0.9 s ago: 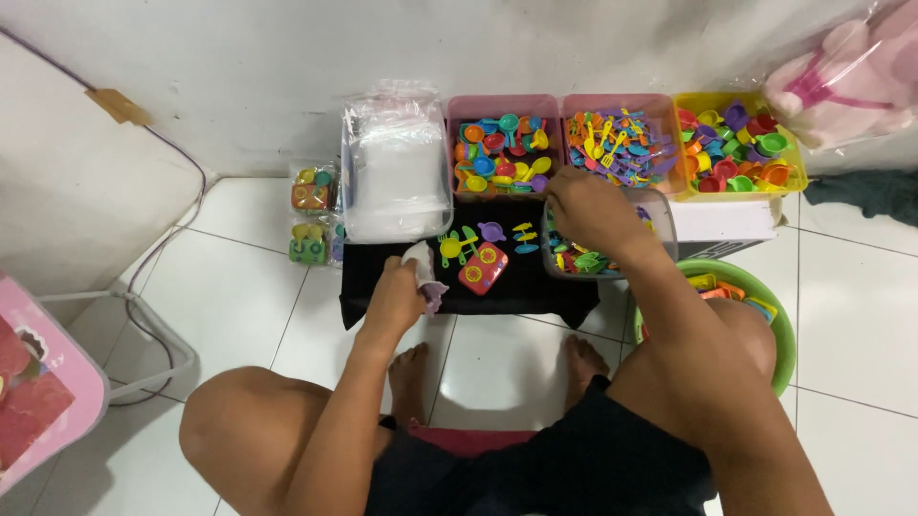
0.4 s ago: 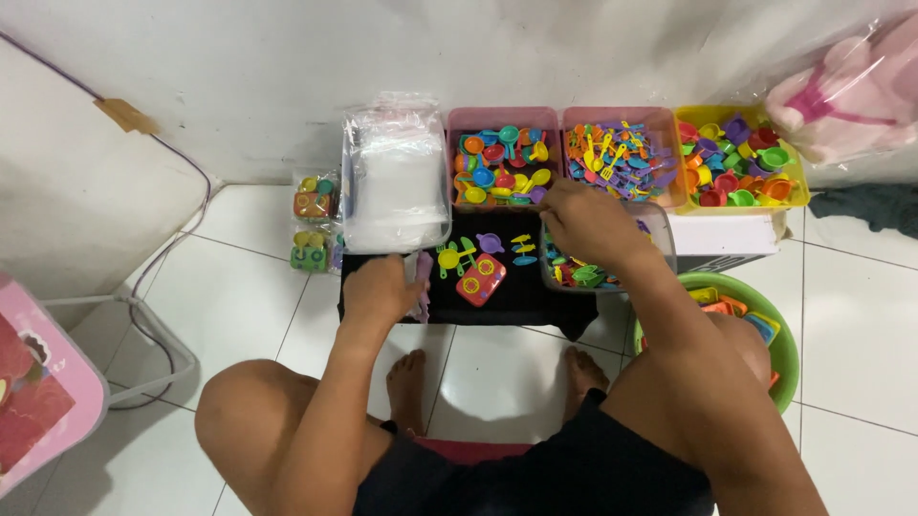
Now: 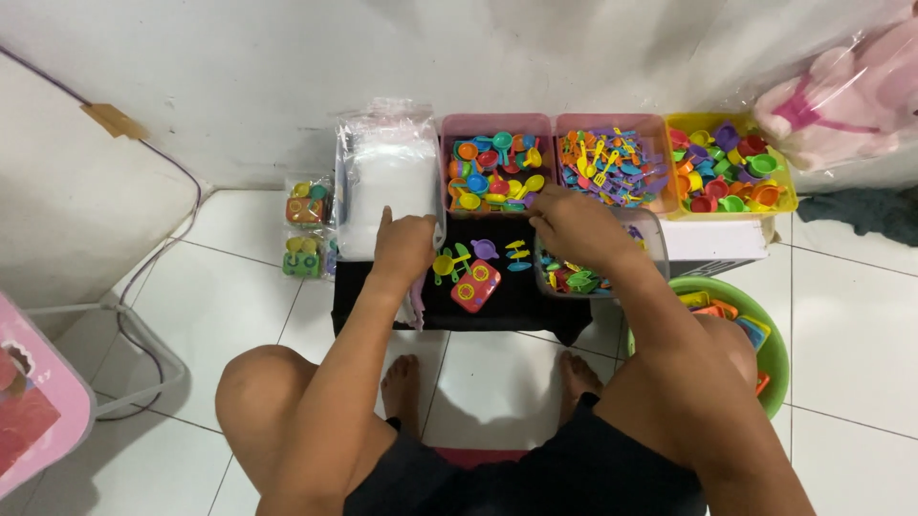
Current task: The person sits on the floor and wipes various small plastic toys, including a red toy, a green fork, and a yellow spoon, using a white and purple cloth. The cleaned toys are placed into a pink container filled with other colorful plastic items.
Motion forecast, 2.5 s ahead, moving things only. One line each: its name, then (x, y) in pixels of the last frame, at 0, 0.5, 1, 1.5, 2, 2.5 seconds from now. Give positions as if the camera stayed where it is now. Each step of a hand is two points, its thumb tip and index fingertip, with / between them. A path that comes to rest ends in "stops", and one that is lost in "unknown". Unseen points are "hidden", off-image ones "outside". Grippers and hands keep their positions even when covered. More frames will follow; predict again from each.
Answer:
clear plastic bag: hidden hidden (453, 230) (479, 221) (476, 275) (495, 237)
left hand: (422, 244)/(429, 222) (462, 219)/(468, 214) (392, 161)/(390, 148) (388, 168)/(328, 105) (506, 230)/(510, 219) (504, 222)/(498, 213)
right hand: (535, 219)/(535, 218) (509, 239)/(510, 168) (506, 260)/(500, 247) (516, 224)/(512, 219) (533, 218)/(527, 211) (541, 191)/(552, 152)

